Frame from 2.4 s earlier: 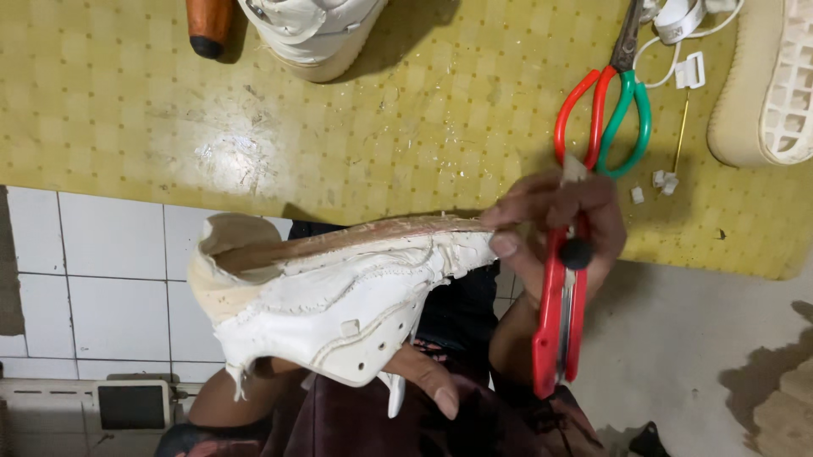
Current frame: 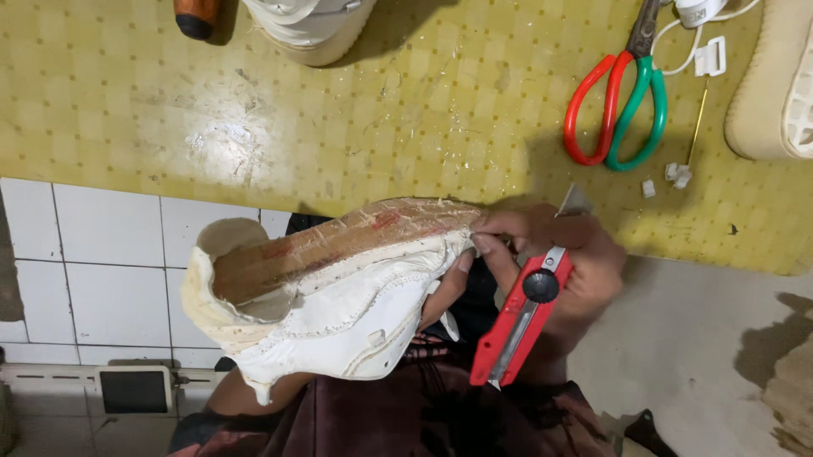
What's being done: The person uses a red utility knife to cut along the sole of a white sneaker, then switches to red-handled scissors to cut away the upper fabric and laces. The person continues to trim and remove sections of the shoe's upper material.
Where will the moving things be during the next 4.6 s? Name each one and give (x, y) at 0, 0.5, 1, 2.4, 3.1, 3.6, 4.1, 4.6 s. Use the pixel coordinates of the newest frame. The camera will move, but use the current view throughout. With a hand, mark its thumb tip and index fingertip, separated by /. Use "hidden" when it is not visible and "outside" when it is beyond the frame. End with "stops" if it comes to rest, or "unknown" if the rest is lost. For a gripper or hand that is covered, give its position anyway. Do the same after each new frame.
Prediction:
white sneaker upper without outsole: (333, 289) (335, 286) (326, 276) (325, 268) (326, 267) (338, 264) (341, 269) (344, 270)
red utility knife: (526, 307) (544, 305) (519, 314) (493, 305) (521, 316) (516, 327) (498, 337) (514, 330)
left hand: (472, 272)/(474, 232) (389, 241)/(449, 239) (418, 271)/(465, 254) (428, 272)/(458, 241) (444, 266)/(459, 239) (461, 296)/(475, 238) (451, 277)/(462, 244) (448, 273)/(455, 254)
right hand: (478, 239)/(515, 250) (492, 241)/(537, 245) (486, 241)/(536, 269) (485, 237)/(513, 276) (477, 246)/(522, 272) (467, 255)/(498, 296) (452, 269)/(489, 306) (475, 243)/(524, 283)

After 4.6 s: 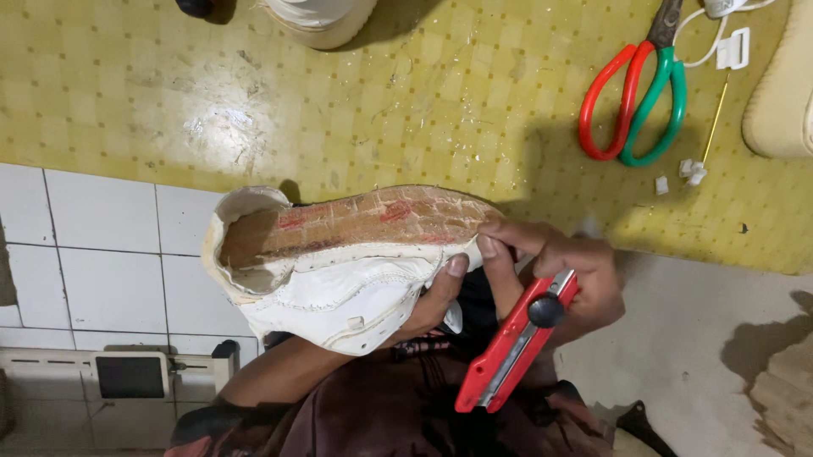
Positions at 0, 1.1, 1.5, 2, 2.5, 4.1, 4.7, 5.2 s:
white sneaker upper without outsole: (348, 264) (342, 260) (340, 256) (340, 251) (369, 249) (373, 202) (388, 202) (368, 217)
red utility knife: (525, 330) (528, 330) (527, 328) (517, 316) (542, 347) (536, 100) stops
left hand: (453, 268)/(461, 249) (471, 264)/(454, 227) (477, 250)/(486, 213) (483, 239)/(488, 208) (399, 276)/(417, 249) (362, 356)/(343, 301) (445, 225)/(430, 218) (440, 201)/(419, 217)
right hand: (486, 240)/(536, 282) (506, 235)/(548, 282) (485, 254)/(545, 282) (499, 238)/(546, 279) (552, 254)/(591, 270) (413, 235)/(448, 213) (441, 228)/(457, 217) (449, 212)/(456, 211)

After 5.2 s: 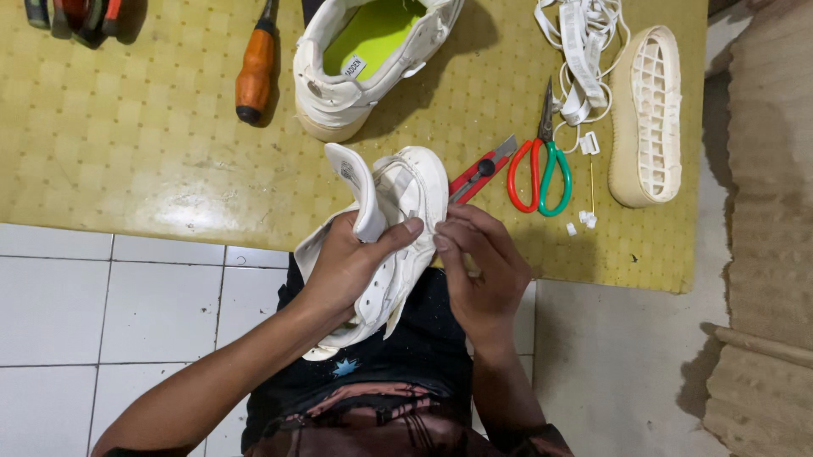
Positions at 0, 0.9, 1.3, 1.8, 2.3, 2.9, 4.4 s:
left hand: (433, 222)/(418, 237) (427, 229)/(421, 230) (442, 237)/(432, 217) (441, 240)/(428, 218) (439, 246)/(431, 224) (436, 253)/(421, 246) (434, 249)/(421, 224)
right hand: (436, 236)/(441, 234) (445, 223)/(439, 221) (446, 231)/(442, 229) (448, 229)/(445, 233) (442, 240)/(446, 236) (445, 237)/(444, 244) (453, 227)/(454, 229)

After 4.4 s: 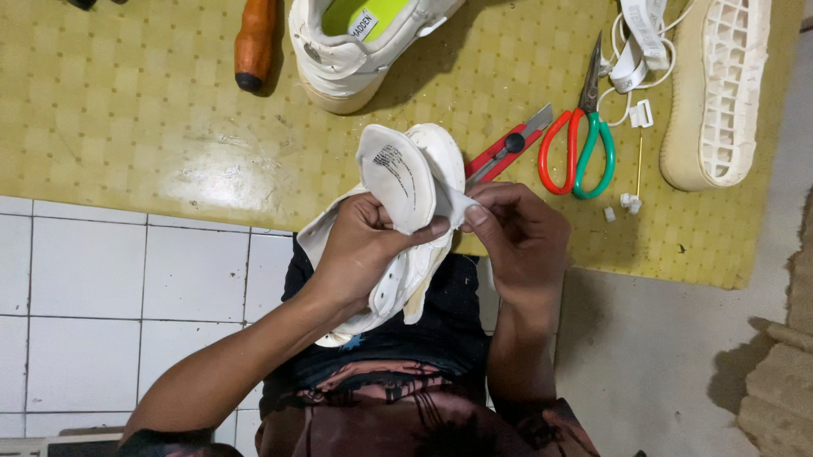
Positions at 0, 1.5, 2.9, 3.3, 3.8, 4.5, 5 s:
white sneaker upper without outsole: (399, 222) (414, 241) (418, 236) (420, 239) (416, 239) stops
left hand: (452, 236)/(438, 207) (462, 252)/(449, 240) (474, 252)/(463, 243) (478, 251)/(468, 241) (467, 248)/(458, 238) (459, 240)/(452, 232) (450, 234)/(445, 226)
right hand: (473, 212)/(475, 214) (471, 235)/(479, 232) (482, 219)/(487, 223) (480, 227)/(484, 231) (486, 221)/(484, 226) (479, 227)/(478, 232) (470, 234)/(479, 231)

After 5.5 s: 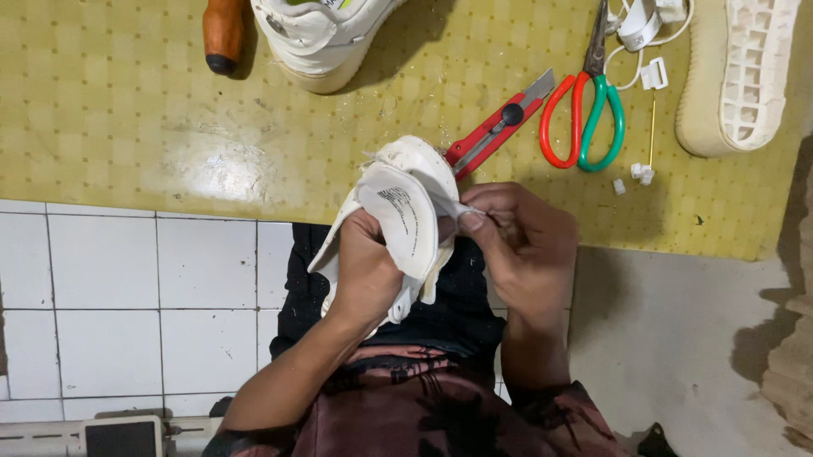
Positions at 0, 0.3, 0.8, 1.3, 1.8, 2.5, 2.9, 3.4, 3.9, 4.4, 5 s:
white sneaker upper without outsole: (399, 226) (392, 224) (392, 227) (400, 234) (426, 251) (428, 244) (435, 253) (435, 268) (436, 279) (426, 281) (424, 285)
left hand: (458, 237)/(442, 214) (452, 235)/(439, 207) (453, 230)/(440, 205) (482, 266)/(460, 229) (370, 253)/(371, 235) (391, 187)/(422, 173) (402, 202)/(428, 184) (414, 208)/(426, 209) (433, 211)/(436, 211) (438, 211)/(436, 214) (431, 244)/(426, 229)
right hand: (470, 213)/(466, 217) (470, 210)/(466, 213) (466, 216)/(464, 215) (466, 218)/(479, 194) (488, 189)/(494, 187) (487, 183)/(486, 178) (491, 190)/(487, 179) (492, 199)/(485, 195) (492, 206)/(490, 205) (467, 217)/(469, 208) (462, 216)/(464, 212)

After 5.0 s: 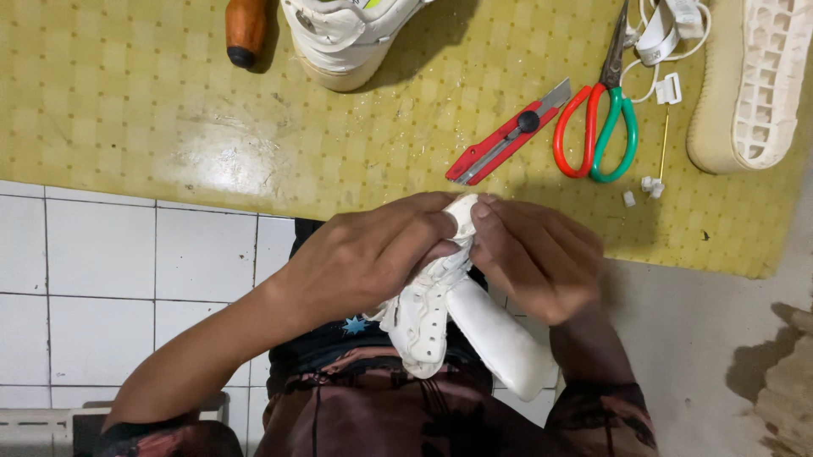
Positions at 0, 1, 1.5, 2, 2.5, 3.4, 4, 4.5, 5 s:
white sneaker upper without outsole: (438, 289) (429, 376) (416, 361) (419, 353) (422, 334) (419, 304) (426, 275) (419, 261) (415, 258)
left hand: (449, 249)/(443, 233) (427, 332)/(430, 329) (396, 305)/(402, 302) (403, 311)/(411, 311) (406, 318)/(402, 298) (420, 295)/(418, 295) (433, 255)/(431, 263) (429, 201)/(427, 209) (429, 201)/(471, 179)
right hand: (478, 222)/(482, 218) (474, 331)/(462, 327) (441, 309)/(445, 298) (456, 300)/(451, 296) (460, 273)/(459, 267) (460, 276)/(468, 269) (453, 265)/(452, 266) (455, 220)/(449, 218) (452, 265)/(453, 219)

